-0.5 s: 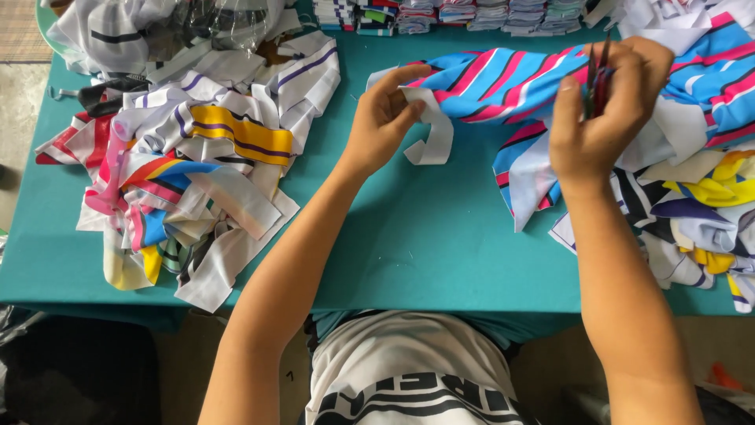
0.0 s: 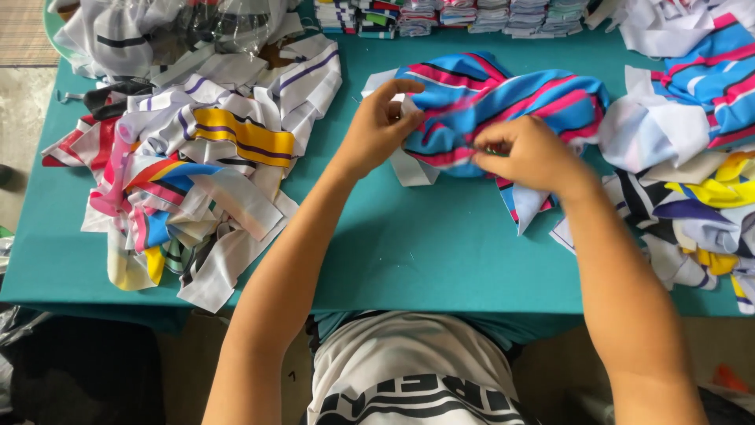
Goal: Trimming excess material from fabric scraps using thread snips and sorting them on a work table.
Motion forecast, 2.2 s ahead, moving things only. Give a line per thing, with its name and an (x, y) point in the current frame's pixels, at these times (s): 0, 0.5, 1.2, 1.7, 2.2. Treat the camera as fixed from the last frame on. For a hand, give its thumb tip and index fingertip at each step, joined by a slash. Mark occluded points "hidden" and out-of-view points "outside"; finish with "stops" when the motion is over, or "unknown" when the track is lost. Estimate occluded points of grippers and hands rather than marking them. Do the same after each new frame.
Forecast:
blue and pink striped fabric scrap with white edging: (495, 109) (493, 102) (482, 83) stops
left hand: (421, 110)/(426, 94) (383, 84)/(403, 77) (411, 118)/(429, 97) (416, 125)/(431, 91) (417, 125)/(432, 82)
right hand: (473, 161)/(475, 160) (578, 82)/(578, 62) (519, 111)/(521, 101) (513, 114)/(519, 104) (515, 108)/(523, 98)

